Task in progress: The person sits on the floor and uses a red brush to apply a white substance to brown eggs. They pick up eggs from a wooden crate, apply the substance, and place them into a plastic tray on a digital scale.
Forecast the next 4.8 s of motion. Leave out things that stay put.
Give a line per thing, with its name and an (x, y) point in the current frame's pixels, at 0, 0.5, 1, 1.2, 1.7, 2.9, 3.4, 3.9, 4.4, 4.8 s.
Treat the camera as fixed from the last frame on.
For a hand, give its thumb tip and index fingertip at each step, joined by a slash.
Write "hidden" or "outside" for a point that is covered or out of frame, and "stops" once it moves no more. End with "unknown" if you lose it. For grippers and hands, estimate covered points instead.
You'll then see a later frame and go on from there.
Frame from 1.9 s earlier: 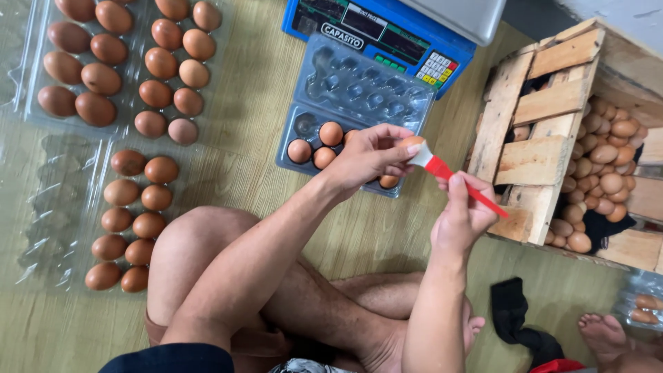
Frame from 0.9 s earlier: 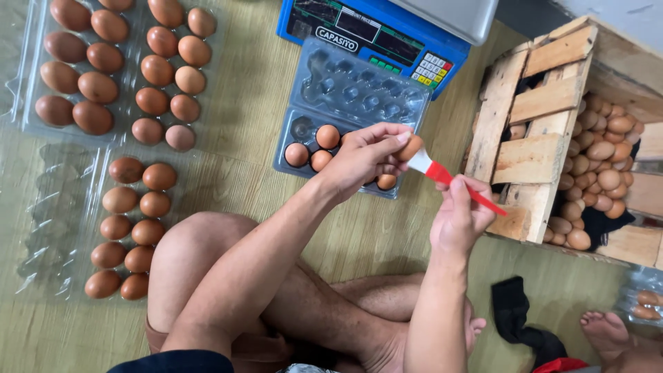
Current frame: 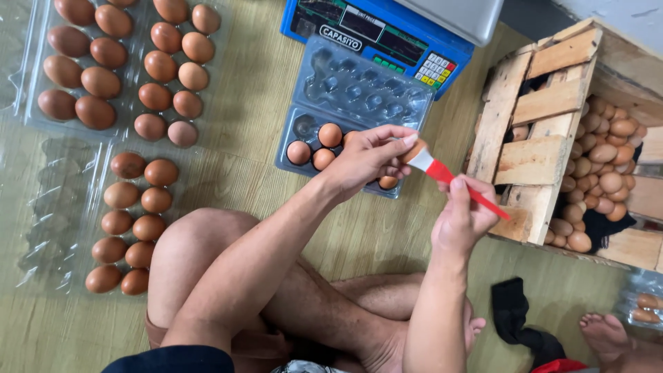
red brush with white bristles: (456, 182) (460, 183) (462, 186) (463, 183) (460, 183) (460, 190) (476, 188) (499, 195) (505, 194) (499, 192)
brown egg: (410, 150) (408, 152) (412, 157) (411, 148) (409, 155) (411, 150) (400, 133) (390, 128) (386, 123) (375, 107)
left hand: (413, 140)/(419, 137) (406, 129)/(409, 147) (413, 138)/(414, 152) (416, 148)/(416, 139) (417, 159)/(417, 139) (418, 150)/(418, 135) (408, 142)/(400, 119) (396, 132)/(389, 116) (389, 123)/(382, 109) (376, 103)/(368, 90)
right hand: (457, 179)/(464, 178) (464, 180)/(469, 178) (460, 180)/(466, 179) (465, 181)/(470, 181) (456, 178)/(461, 180) (461, 188)/(468, 188) (479, 186)/(483, 187) (505, 196)/(503, 197) (511, 194)/(509, 195) (505, 191)/(504, 192)

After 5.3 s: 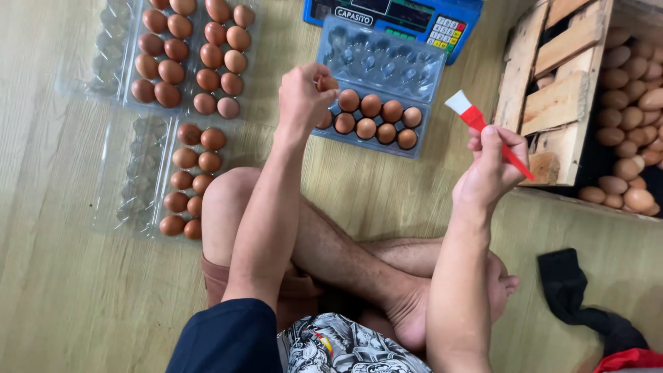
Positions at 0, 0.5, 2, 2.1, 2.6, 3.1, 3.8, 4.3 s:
red brush with white bristles: (488, 135) (489, 132) (444, 137) (445, 139) (439, 157) (441, 152) (446, 156) (469, 165)
brown egg: (326, 86) (329, 97) (328, 100) (328, 100) (329, 101) (330, 100) (331, 101) (337, 110)
left hand: (329, 93)/(330, 81) (336, 111)/(329, 89) (314, 95)/(312, 98) (314, 95)/(312, 99) (315, 94)/(313, 101) (318, 90)/(313, 101) (317, 89)/(316, 95) (326, 95)/(327, 104)
right hand: (491, 129)/(495, 133) (512, 122)/(489, 128) (422, 144)/(427, 136) (422, 144)/(426, 136) (423, 139)/(423, 140) (424, 134)/(423, 136) (434, 132)/(434, 132) (456, 138)/(457, 139)

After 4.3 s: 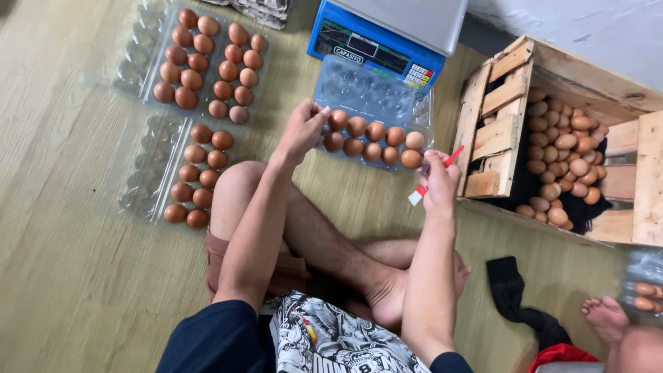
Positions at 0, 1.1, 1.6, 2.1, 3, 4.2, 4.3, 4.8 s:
red brush with white bristles: (436, 174) (205, 91) (181, 107) (180, 111) (316, 226) (382, 273) (386, 272) (392, 266)
brown egg: (338, 120) (87, 190) (126, 214) (129, 205) stops
clear plastic egg tray with eggs: (375, 114) (101, 142) (123, 169) (120, 161) (133, 143) stops
left hand: (328, 109)/(327, 117) (44, 207)/(60, 210) (109, 226)/(120, 227) (124, 215)/(133, 218) (293, 194)/(307, 228) (391, 243)/(399, 265) (393, 241)/(403, 265) (391, 237)/(405, 263)
right hand: (427, 153)/(427, 154) (171, 94)/(174, 93) (170, 119)/(172, 116) (170, 115)/(162, 110) (288, 263)/(286, 224) (549, 213)/(553, 210) (550, 198)/(556, 196) (523, 146)/(548, 153)

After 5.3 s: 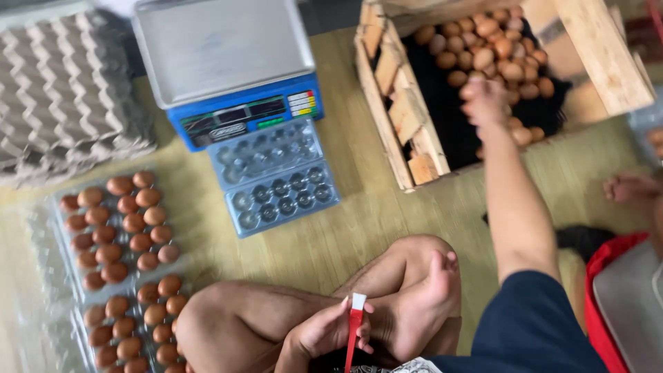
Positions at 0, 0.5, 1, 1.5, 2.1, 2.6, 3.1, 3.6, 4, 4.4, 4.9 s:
red brush with white bristles: (353, 332) (358, 286) (346, 260) (346, 260) (346, 247) (342, 244) (345, 246) (343, 245) stops
brown egg: hidden (403, 52) (253, 47) (243, 53) (197, 87) stops
left hand: (348, 299)/(373, 312) (392, 280)/(379, 288) (368, 263)/(358, 265) (370, 264)/(356, 270) (357, 256)/(342, 255) (357, 256)/(338, 258) (360, 257)/(342, 259) (362, 253)/(339, 257) (365, 256)/(348, 254) stops
right hand: (477, 77)/(468, 93) outside (252, 57)/(264, 34) (249, 55)/(263, 22) (496, 135)/(508, 128) (455, 149)/(490, 127) (461, 147)/(475, 135) (498, 98)/(499, 90) (341, 15)/(345, 9) (239, 46)/(251, 35) (246, 44)/(253, 27)

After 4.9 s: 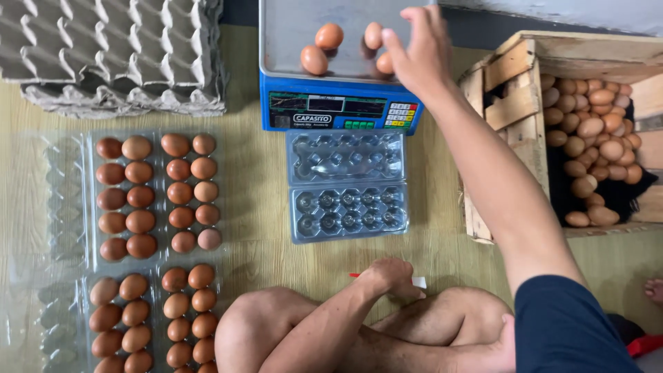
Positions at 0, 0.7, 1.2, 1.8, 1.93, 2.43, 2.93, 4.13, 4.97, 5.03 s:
red brush with white bristles: (392, 279) (405, 278) (400, 276) (402, 279) (403, 279) (408, 280) (406, 285) (406, 285) (410, 281) (410, 281)
brown egg: hidden hidden hidden hidden hidden (619, 128) (460, 18) (399, 26) stops
light brown egg: hidden hidden hidden hidden hidden hidden hidden hidden (573, 125) (588, 122)
right hand: (389, 33)/(404, 16) (625, 184)/(627, 184) (572, 121)/(595, 112) (536, 150)/(559, 136) (538, 152)/(553, 140) (600, 128)/(624, 127) (448, 31)/(470, 11) unknown

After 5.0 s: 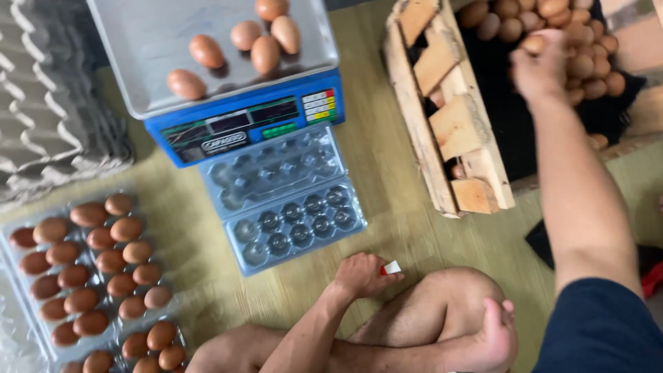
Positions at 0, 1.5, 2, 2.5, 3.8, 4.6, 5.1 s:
light brown egg: (535, 45) hidden hidden (292, 6) (292, 6) hidden hidden

